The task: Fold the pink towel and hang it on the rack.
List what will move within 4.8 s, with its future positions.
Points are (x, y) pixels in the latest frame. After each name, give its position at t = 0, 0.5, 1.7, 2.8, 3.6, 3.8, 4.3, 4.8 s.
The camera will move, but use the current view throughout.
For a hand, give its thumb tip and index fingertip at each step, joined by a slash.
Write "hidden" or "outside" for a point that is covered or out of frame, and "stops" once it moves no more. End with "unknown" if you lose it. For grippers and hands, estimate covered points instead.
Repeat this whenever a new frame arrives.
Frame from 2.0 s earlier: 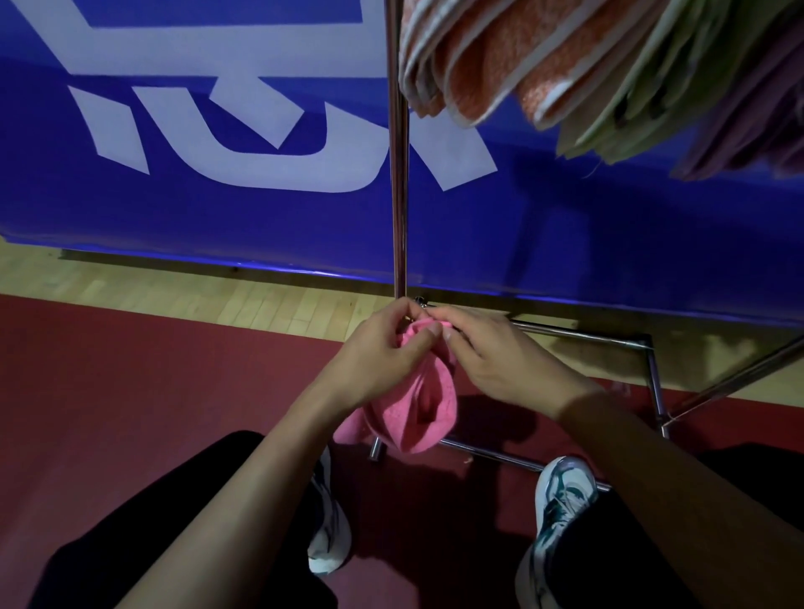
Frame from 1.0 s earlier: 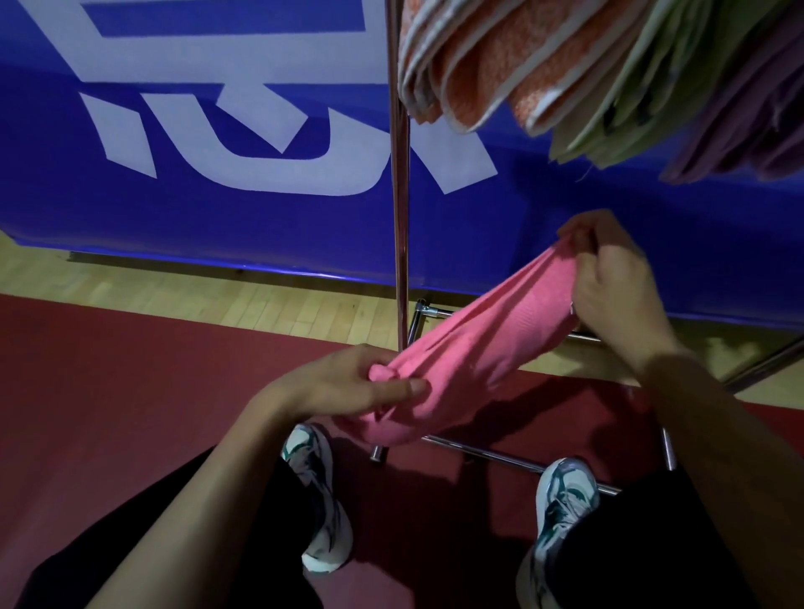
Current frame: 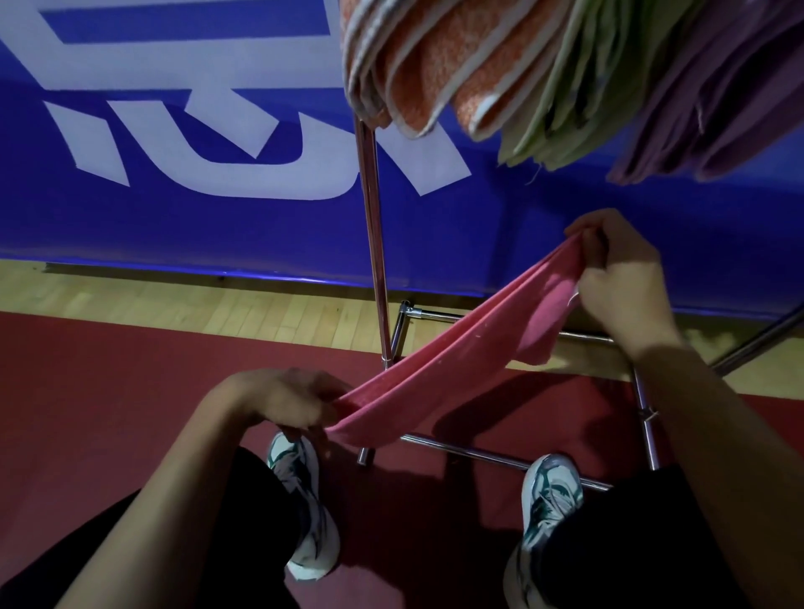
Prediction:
pink towel: (465, 352) (472, 375) (457, 378) (394, 390) (368, 379) (377, 381) (396, 345) (428, 404)
left hand: (341, 421)/(367, 420) (322, 414)/(341, 405) (305, 442)/(322, 444) (350, 285)/(363, 296) (264, 275)/(279, 291) (294, 276)/(307, 302) (346, 287)/(358, 301) (416, 322)/(422, 337)
right hand: (594, 239)/(570, 236) (571, 249)/(552, 246) (495, 281)/(480, 275) (426, 419)/(456, 396) (476, 379)/(493, 384) (445, 367)/(467, 389) (452, 300)/(471, 324) (417, 316)/(423, 328)

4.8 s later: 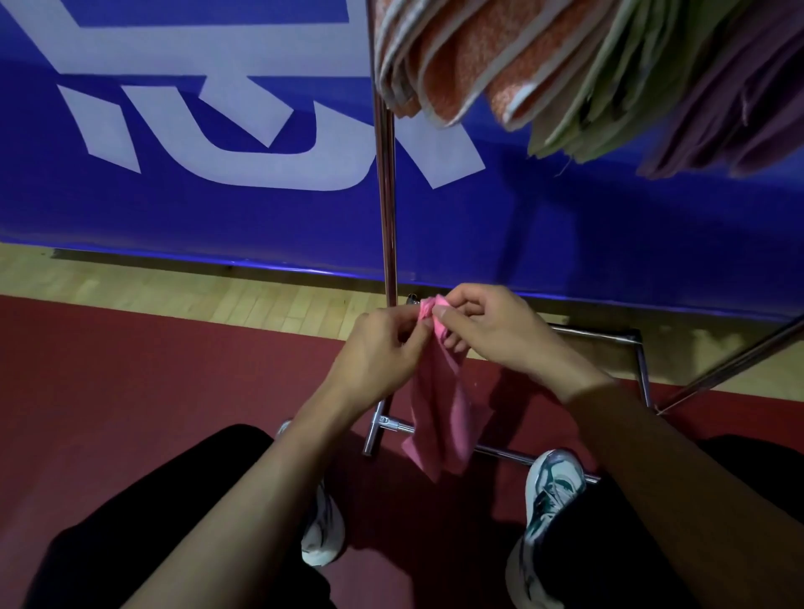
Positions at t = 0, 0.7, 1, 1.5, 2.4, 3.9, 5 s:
pink towel: (442, 396) (422, 393) (429, 404) (427, 407) (440, 417) (406, 339) (381, 393)
left hand: (432, 313)/(436, 329) (428, 332)/(417, 355) (430, 317)/(415, 348) (436, 326)/(420, 347) (439, 337)/(438, 330) (341, 274)/(346, 292) (333, 267)/(359, 282)
right hand: (433, 308)/(438, 320) (434, 329)/(440, 340) (440, 324)/(447, 335) (439, 327)/(430, 326) (444, 334)/(424, 328) (457, 345)/(465, 326) (458, 301)/(396, 327)

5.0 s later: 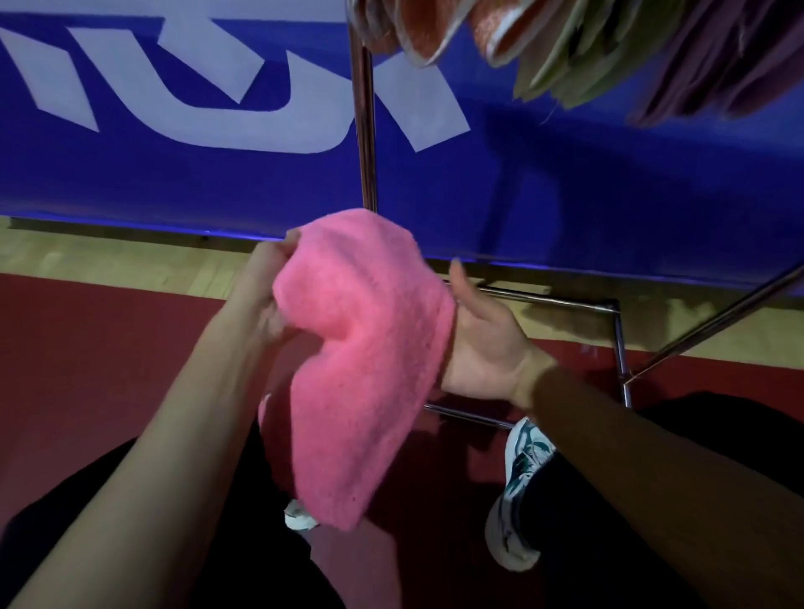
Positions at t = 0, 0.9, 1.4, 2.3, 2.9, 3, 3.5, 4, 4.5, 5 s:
pink towel: (362, 358) (425, 341) (413, 344) (416, 327) (447, 353) (446, 359) (378, 309) (375, 301) (394, 304) (525, 336)
left hand: (310, 229)/(338, 246) (374, 269)/(369, 254) (371, 292)/(376, 294) (365, 321)/(377, 310) (417, 342)/(418, 305) (425, 331)/(409, 334) (356, 271)/(363, 272) (335, 263)/(342, 259) (350, 271)/(354, 272) (497, 295)/(459, 293)
right hand: (440, 262)/(376, 290) (460, 280)/(433, 275) (456, 294)/(440, 295) (454, 318)/(463, 319) (414, 295)/(438, 300) (407, 297)/(425, 296) (421, 326)/(431, 317) (436, 310)/(444, 299) (452, 301)/(470, 301) (581, 245)/(560, 250)

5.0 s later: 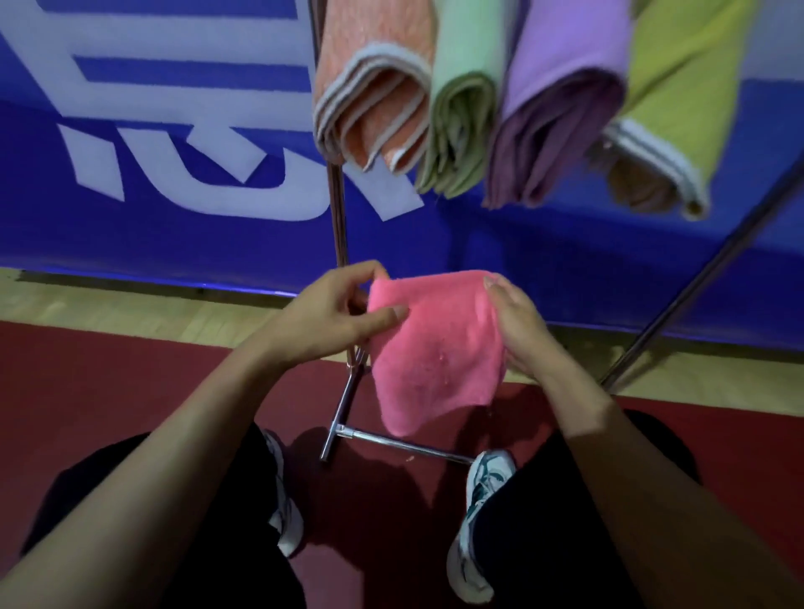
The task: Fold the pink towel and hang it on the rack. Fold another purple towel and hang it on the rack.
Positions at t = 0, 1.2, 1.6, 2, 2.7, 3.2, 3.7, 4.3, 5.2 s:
pink towel: (437, 345) (736, 151) (700, 148) (665, 167) (667, 156) (715, 121) (702, 126) (714, 162) hidden
left hand: (404, 309)/(381, 308) outside outside outside outside outside outside outside (611, 484)/(619, 503)
right hand: (484, 285)/(467, 288) outside outside/(801, 139) (729, 145)/(710, 154) (753, 166)/(713, 168) (746, 353)/(711, 345) (715, 370)/(702, 372) (696, 381)/(678, 376) (623, 526)/(621, 519)

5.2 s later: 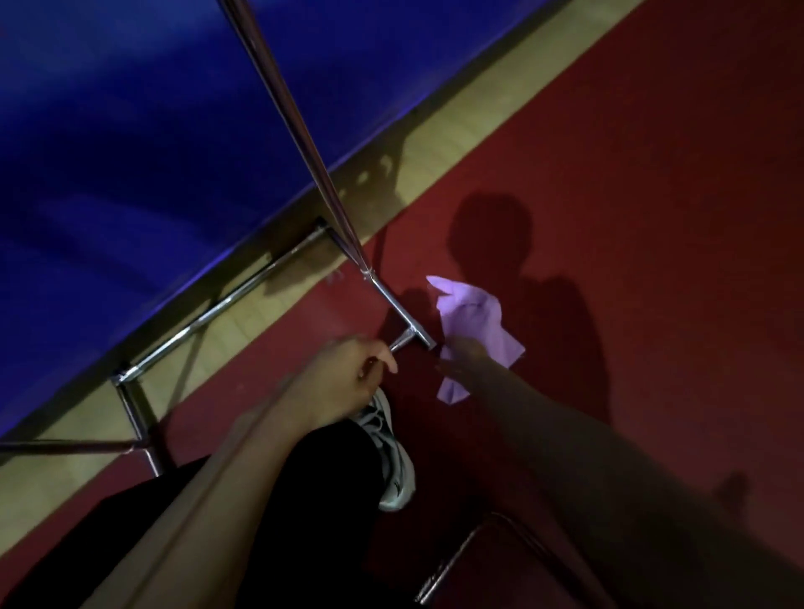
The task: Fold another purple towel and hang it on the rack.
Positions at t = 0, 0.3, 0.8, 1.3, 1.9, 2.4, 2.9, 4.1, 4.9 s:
light purple towel: (475, 326) (468, 327) (447, 335) (232, 329) outside outside outside outside outside
left hand: (373, 369)/(393, 377) (391, 337)/(395, 347) (384, 353)/(390, 361) (232, 351)/(205, 297) outside outside outside outside outside
right hand: (442, 348)/(439, 342) (452, 352)/(456, 341) (444, 337)/(449, 355) (193, 240)/(218, 291) outside outside outside outside outside

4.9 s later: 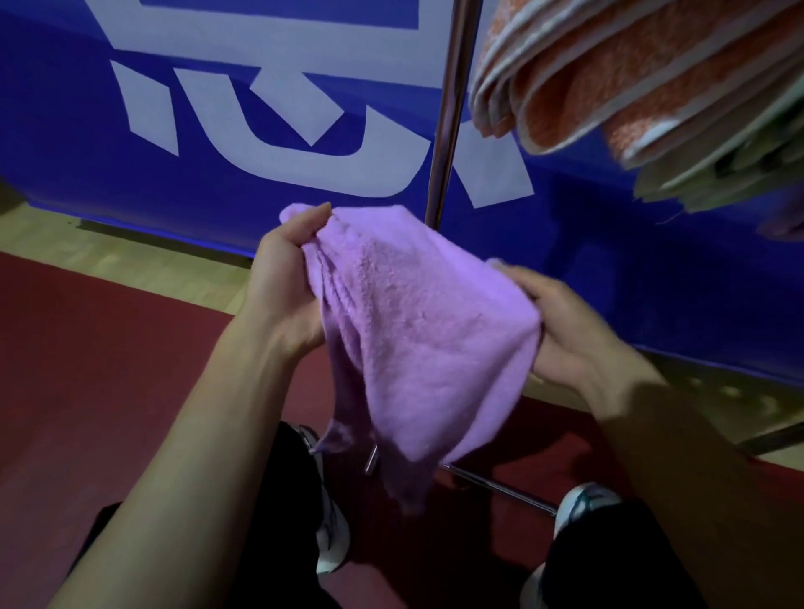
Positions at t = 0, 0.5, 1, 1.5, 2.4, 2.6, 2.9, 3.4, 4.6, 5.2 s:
light purple towel: (415, 339) (439, 352) (446, 376) (436, 359) (428, 359) (431, 356) (439, 370) (418, 389) (452, 382) (385, 332)
left hand: (345, 216)/(362, 239) (316, 273)/(324, 300) (296, 254)/(304, 239) (309, 289)/(312, 284) (295, 234)/(302, 234) (295, 234)/(302, 235) (308, 271)/(316, 273) (297, 303)/(314, 293) (472, 288)/(462, 321) (324, 235)/(337, 250)
right hand: (478, 265)/(476, 274) (546, 274)/(540, 276) (576, 246)/(575, 308) (569, 279)/(590, 244) (540, 323)/(516, 318) (544, 309)/(545, 276) (533, 298)/(548, 275) (507, 350)/(509, 334) (451, 397)/(454, 362) (498, 378)/(512, 380)

